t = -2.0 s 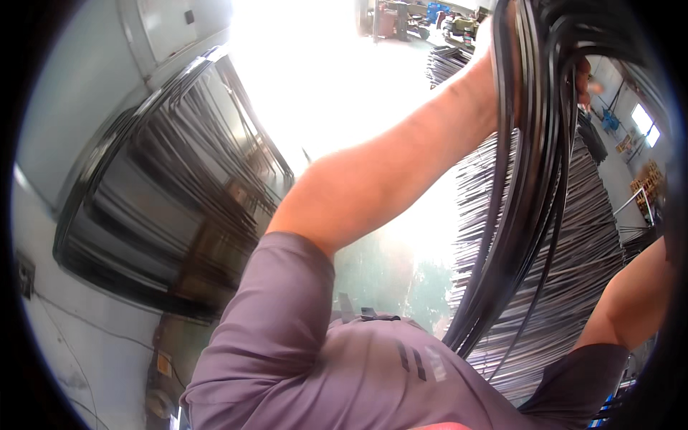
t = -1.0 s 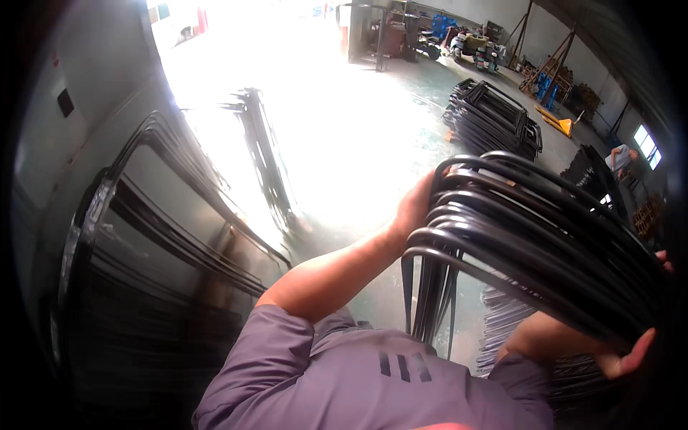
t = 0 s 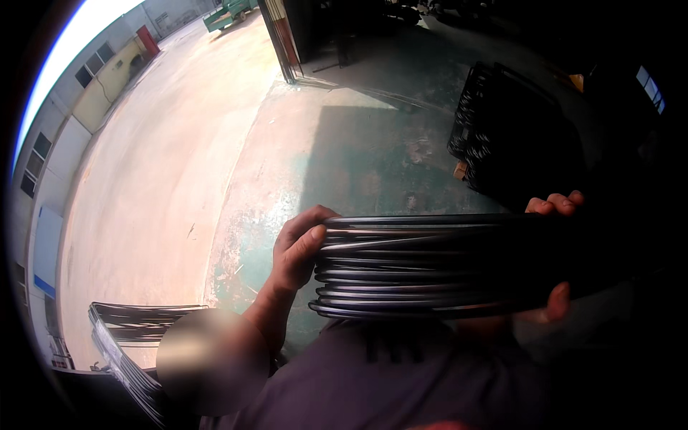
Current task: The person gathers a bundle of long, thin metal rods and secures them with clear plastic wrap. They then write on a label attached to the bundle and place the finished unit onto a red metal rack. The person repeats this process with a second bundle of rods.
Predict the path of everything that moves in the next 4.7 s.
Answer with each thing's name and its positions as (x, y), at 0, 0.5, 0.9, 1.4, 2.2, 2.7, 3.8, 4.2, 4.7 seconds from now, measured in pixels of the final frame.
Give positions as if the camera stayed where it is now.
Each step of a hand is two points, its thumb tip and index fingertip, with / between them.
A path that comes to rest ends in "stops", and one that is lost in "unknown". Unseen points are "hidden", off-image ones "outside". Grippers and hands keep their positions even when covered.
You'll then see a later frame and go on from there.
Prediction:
bundle of black U-shaped metal rods: (441, 266) (400, 43) (376, 11) outside outside outside outside outside outside
left hand: (316, 231)/(336, 227) (356, 53)/(351, 63) (359, 13)/(363, 24) outside/(373, 4) outside outside outside outside outside
right hand: (571, 271)/(576, 197) (446, 30)/(441, 19) (398, 1)/outside outside outside outside outside stops

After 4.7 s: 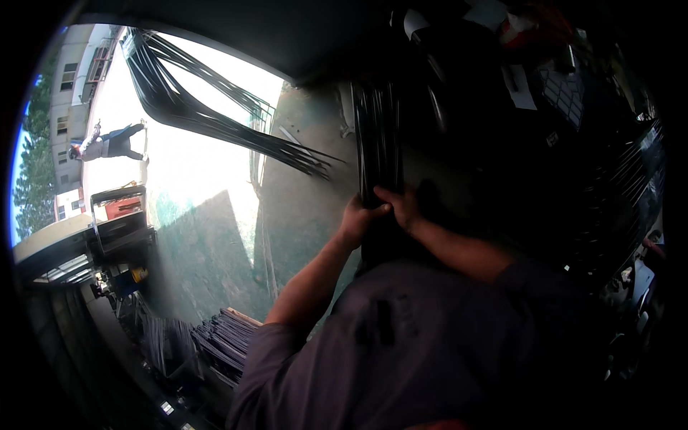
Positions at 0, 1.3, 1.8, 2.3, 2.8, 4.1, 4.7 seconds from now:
bundle of black U-shaped metal rods: (380, 167) (375, 172) (369, 173) (362, 175) (362, 171) (357, 172) (351, 165)
roll of clear plastic wrap: hidden hidden hidden (570, 54) (571, 56) (381, 158) (361, 180)
left hand: (389, 207)/(386, 193) (395, 223)/(346, 198) (384, 224)/(344, 200) (379, 224)/(339, 204) (379, 236)/(334, 215) (363, 208)/(338, 189) (359, 183)/(356, 182)
right hand: (378, 188)/(377, 182) (383, 200)/(363, 219) (383, 190)/(352, 208) (483, 96)/(488, 100) (559, 61)/(572, 70) (412, 167)/(394, 157) (389, 191)/(377, 166)

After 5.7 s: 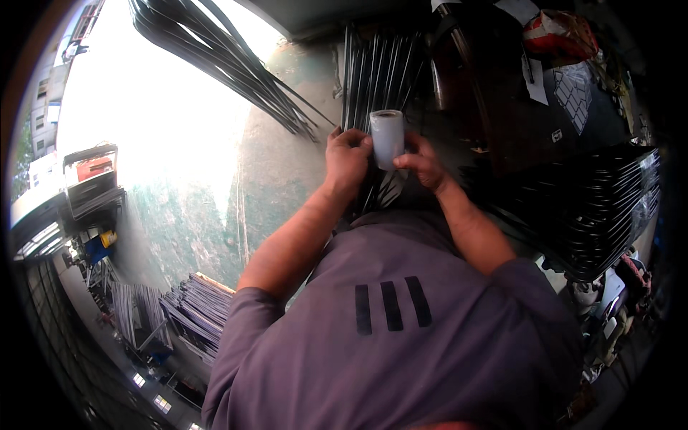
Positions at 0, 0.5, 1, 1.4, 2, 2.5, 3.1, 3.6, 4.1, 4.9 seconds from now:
bundle of black U-shaped metal rods: (365, 124) (368, 136) (370, 141) (386, 142) (390, 131) (434, 124) (468, 108) (472, 97) (473, 136) (473, 136)
roll of clear plastic wrap: (387, 139) (399, 135) (406, 136) (426, 142) (455, 141) (518, 136) (540, 153) (548, 144) (576, 143) (555, 140)
left hand: (368, 140)/(366, 141) (352, 145)/(349, 139) (347, 149)/(344, 136) (362, 149)/(356, 139) (391, 156)/(406, 162) (459, 171)/(464, 171) (471, 114)/(485, 120) (482, 112)/(491, 120) (481, 111)/(477, 109) (510, 134)/(512, 113)
right hand: (398, 160)/(385, 134) (413, 154)/(396, 126) (430, 153)/(401, 124) (447, 162)/(421, 128) (452, 147)/(429, 135) (498, 142)/(490, 139) (526, 160)/(517, 157) (534, 155)/(524, 151) (559, 169)/(540, 139) (513, 154)/(522, 152)

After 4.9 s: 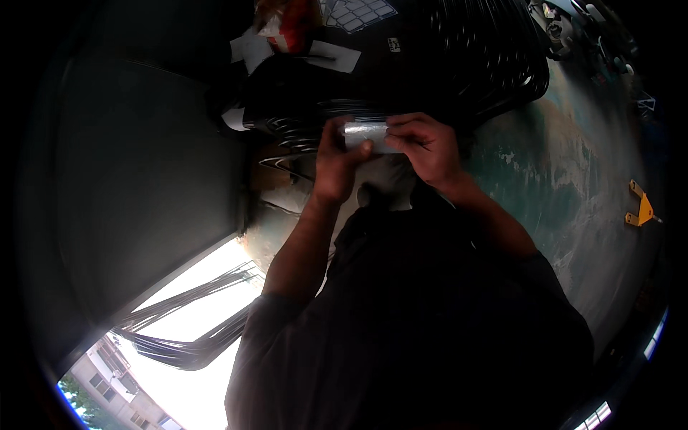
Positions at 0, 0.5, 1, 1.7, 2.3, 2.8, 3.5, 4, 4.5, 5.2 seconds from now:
roll of clear plastic wrap: (371, 138) (388, 161) (377, 145) (374, 82) (382, 84) (383, 74) (382, 88) (377, 108) (376, 103) (375, 95)
left hand: (370, 141)/(354, 121) (344, 140)/(374, 135) (369, 130)/(393, 134) (375, 107)/(375, 74) (376, 99)/(386, 81) (379, 94)/(389, 80) (370, 92)/(373, 91) (369, 88)/(372, 87) (377, 100)/(380, 98) (369, 77)/(370, 80)
right hand: (391, 143)/(392, 131) (403, 127)/(410, 125) (398, 119)/(402, 117) (397, 117)/(401, 118) (391, 99)/(389, 97) (389, 88)/(392, 87) (390, 118)/(405, 102) (385, 132)/(390, 126) (385, 163)/(392, 153) (363, 100)/(393, 92)

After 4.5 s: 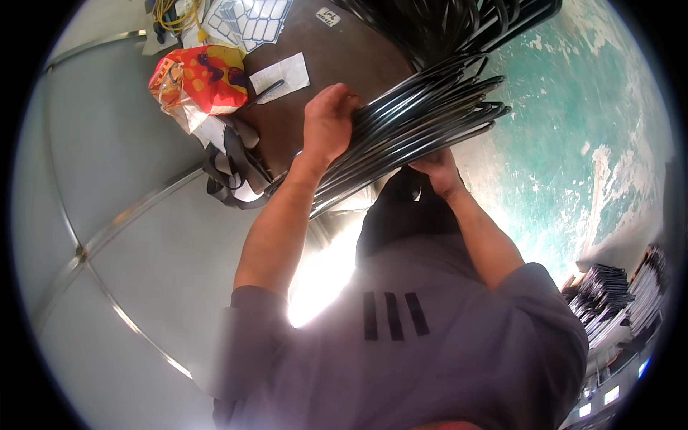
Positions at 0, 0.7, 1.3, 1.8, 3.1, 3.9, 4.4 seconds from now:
roll of clear plastic wrap: (357, 98) (348, 93) (345, 95) (354, 93) hidden (407, 153) (396, 86)
left hand: (352, 101)/(354, 97) (324, 81)/(328, 83) (304, 82)/(308, 87) (300, 69)/(305, 75) (322, 70)/(327, 75) (359, 119)/(360, 114) (361, 130)/(362, 125)
right hand: (411, 157)/(411, 140) (340, 109)/(365, 74) (344, 115)/(352, 80) (352, 104)/(364, 81) (401, 157)/(403, 144) (423, 173)/(430, 148) (407, 97)/(414, 91)

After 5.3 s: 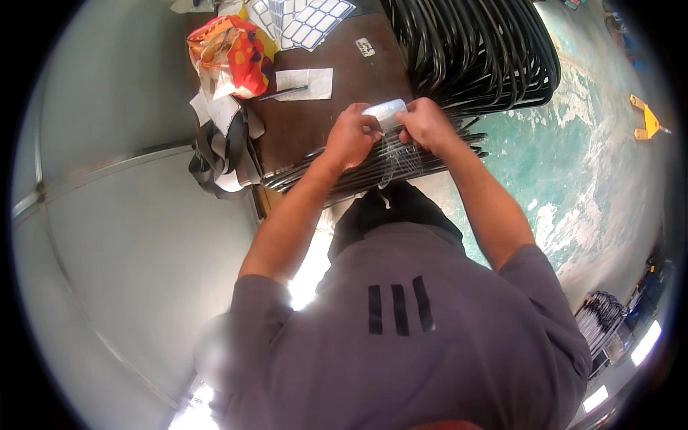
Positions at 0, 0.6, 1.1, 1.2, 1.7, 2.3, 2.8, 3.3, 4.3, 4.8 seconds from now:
roll of clear plastic wrap: (384, 115) (378, 120) (375, 122) (378, 123) (390, 197) (398, 129) (388, 124) (386, 125) (383, 131) (379, 128)
left hand: (377, 136)/(378, 131) (367, 142)/(369, 137) (368, 144)/(370, 139) (367, 144)/(369, 139) (367, 141)/(371, 135) (366, 147)/(371, 124) (386, 139)/(382, 115) (382, 134)/(377, 119) (387, 144)/(367, 123) (383, 157)/(353, 120)
right hand: (403, 113)/(406, 120) (390, 164)/(390, 146) (407, 135)/(394, 122) (399, 144)/(395, 128) (398, 208)/(400, 198) (409, 144)/(413, 132) (400, 132)/(404, 123) (408, 161)/(399, 152) (406, 121)/(383, 110) (399, 120)/(385, 109)

